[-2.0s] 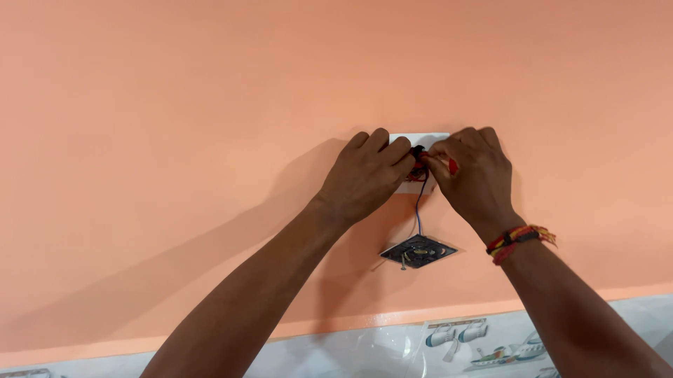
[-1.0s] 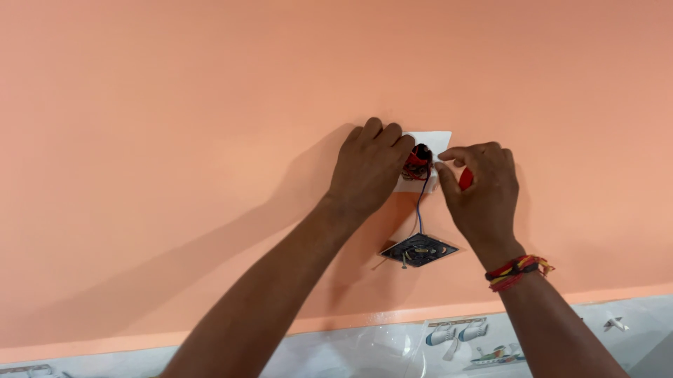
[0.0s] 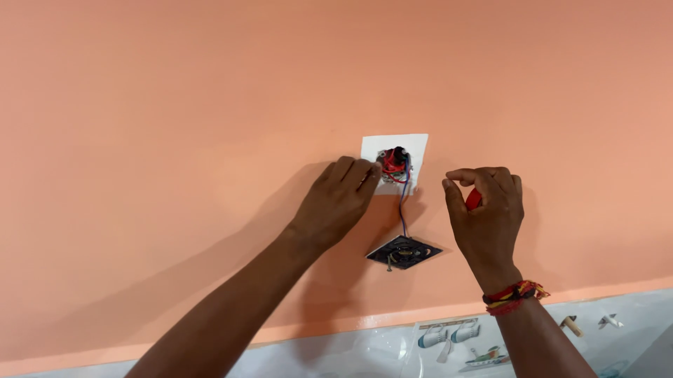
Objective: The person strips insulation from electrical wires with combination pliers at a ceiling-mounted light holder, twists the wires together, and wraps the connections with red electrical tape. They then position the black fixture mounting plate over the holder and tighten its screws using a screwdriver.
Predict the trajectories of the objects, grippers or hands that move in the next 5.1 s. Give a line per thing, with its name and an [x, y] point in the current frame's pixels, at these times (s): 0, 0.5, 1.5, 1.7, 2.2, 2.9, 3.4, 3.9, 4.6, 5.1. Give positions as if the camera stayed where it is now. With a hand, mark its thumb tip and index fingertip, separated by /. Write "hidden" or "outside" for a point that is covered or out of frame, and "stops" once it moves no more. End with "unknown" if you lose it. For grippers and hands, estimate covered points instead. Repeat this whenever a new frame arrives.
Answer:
red electrical tape roll: [473, 198] [464, 197] [462, 197] [422, 177] [417, 151] [424, 141] [428, 144] [432, 147] outside outside
bundle of red wires: [393, 165] [393, 163] [389, 164] [385, 165] [387, 165] [393, 161] [394, 161] [392, 150] stops
left hand: [361, 190]/[373, 166] [371, 169]/[379, 161] [370, 179]/[383, 165] [371, 180]/[382, 167] [368, 177]/[377, 170] [372, 152]/[368, 130] [376, 163]/[376, 137] [367, 192]/[363, 171] outside outside
right hand: [448, 180]/[451, 176] [439, 181]/[443, 176] [435, 179]/[437, 168] [404, 164]/[390, 153] [400, 165]/[393, 161] [405, 147]/[412, 135] [405, 155]/[417, 133] [415, 161]/[426, 125] outside outside

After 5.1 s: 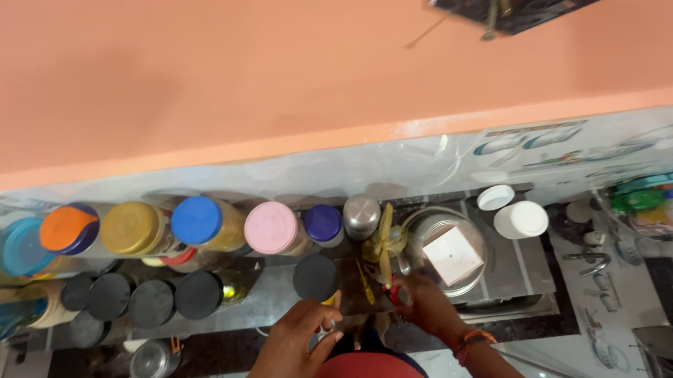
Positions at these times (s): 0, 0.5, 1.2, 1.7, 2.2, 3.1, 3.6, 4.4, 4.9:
black square mounting plate: [510, 8] [510, 8] [510, 8] [510, 8] [510, 8] outside outside outside hidden
red electrical tape roll: [399, 296] [376, 288] [354, 280] hidden hidden hidden hidden hidden hidden
yellow tester screwdriver: [366, 286] [366, 286] hidden hidden [577, 241] hidden hidden hidden hidden
left hand: [337, 337]/[333, 321] [321, 340]/[317, 326] [316, 322]/[315, 313] [326, 251]/[327, 235] [421, 85]/[423, 28] unknown
right hand: [396, 309]/[397, 287] [353, 302]/[348, 285] [373, 293]/[373, 275] unknown

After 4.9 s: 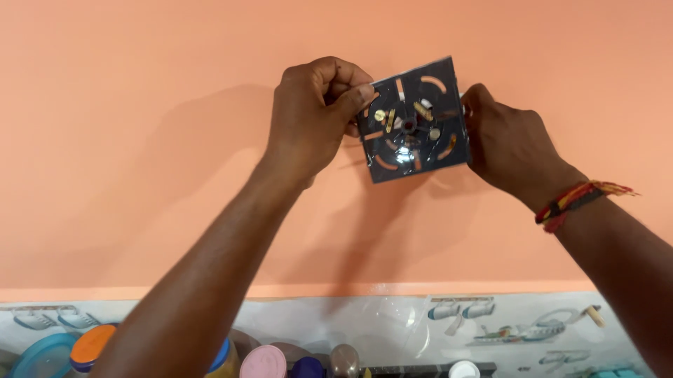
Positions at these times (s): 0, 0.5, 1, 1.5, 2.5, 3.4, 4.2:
black square mounting plate: [411, 123] [454, 110] [446, 134] [447, 142] [447, 138] [452, 138] [454, 138]
yellow tester screwdriver: [505, 161] [553, 163] [514, 150] [516, 145] [470, 194] [519, 142] [520, 147]
left hand: [373, 91]/[372, 96] [406, 104]/[406, 101] [402, 146]/[401, 145] [410, 170]/[395, 148] [438, 176]/[416, 123] [421, 171]/[437, 93] [422, 186]/[448, 101]
right hand: [460, 125]/[470, 116] [504, 170]/[510, 151] [480, 147]/[485, 142] [484, 142]/[489, 134] [440, 177]/[465, 171] [481, 141]/[497, 125] [482, 141]/[496, 125]

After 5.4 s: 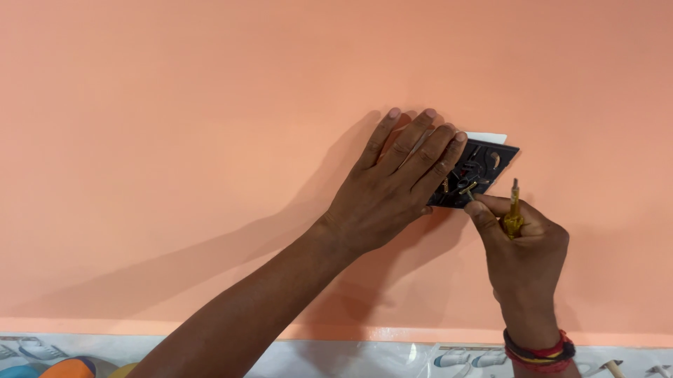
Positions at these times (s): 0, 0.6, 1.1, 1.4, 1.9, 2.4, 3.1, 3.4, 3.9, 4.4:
black square mounting plate: [465, 171] [473, 176] [471, 172] [468, 177] [462, 169] [462, 171] [454, 171] [449, 171] [451, 169] [458, 171]
yellow tester screwdriver: [513, 212] [531, 213] [525, 204] [522, 213] [524, 195] [497, 208] [480, 210] [473, 210] [520, 180] [476, 226]
left hand: [439, 193]/[460, 135] [446, 190]/[466, 141] [443, 208]/[462, 136] [444, 212]/[462, 145] [443, 214]/[456, 133] [444, 203]/[457, 145] [440, 202]/[447, 142] [441, 206]/[445, 142] [435, 196]/[445, 143] [436, 200]/[447, 142]
right hand: [476, 204]/[478, 202] [483, 211]/[483, 202] [480, 208]/[478, 199] [481, 212]/[479, 203] [480, 197]/[479, 191] [476, 205]/[493, 208] [469, 208]/[478, 203] [478, 209]/[481, 199] [487, 182]/[483, 219] [472, 208]/[481, 197]

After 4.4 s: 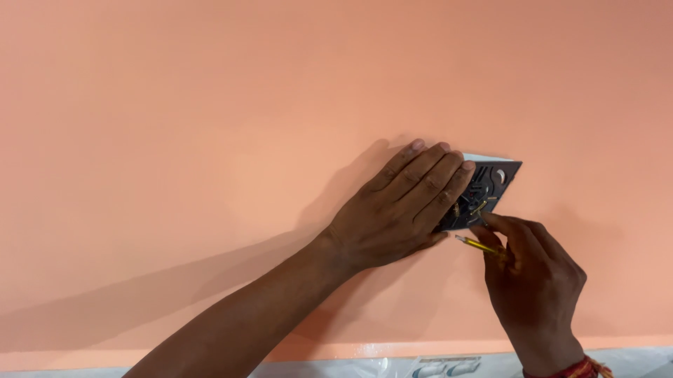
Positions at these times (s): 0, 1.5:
black square mounting plate: [473, 194] [439, 170]
yellow tester screwdriver: [485, 248] [494, 235]
left hand: [449, 222]/[464, 165] [424, 217]/[412, 134]

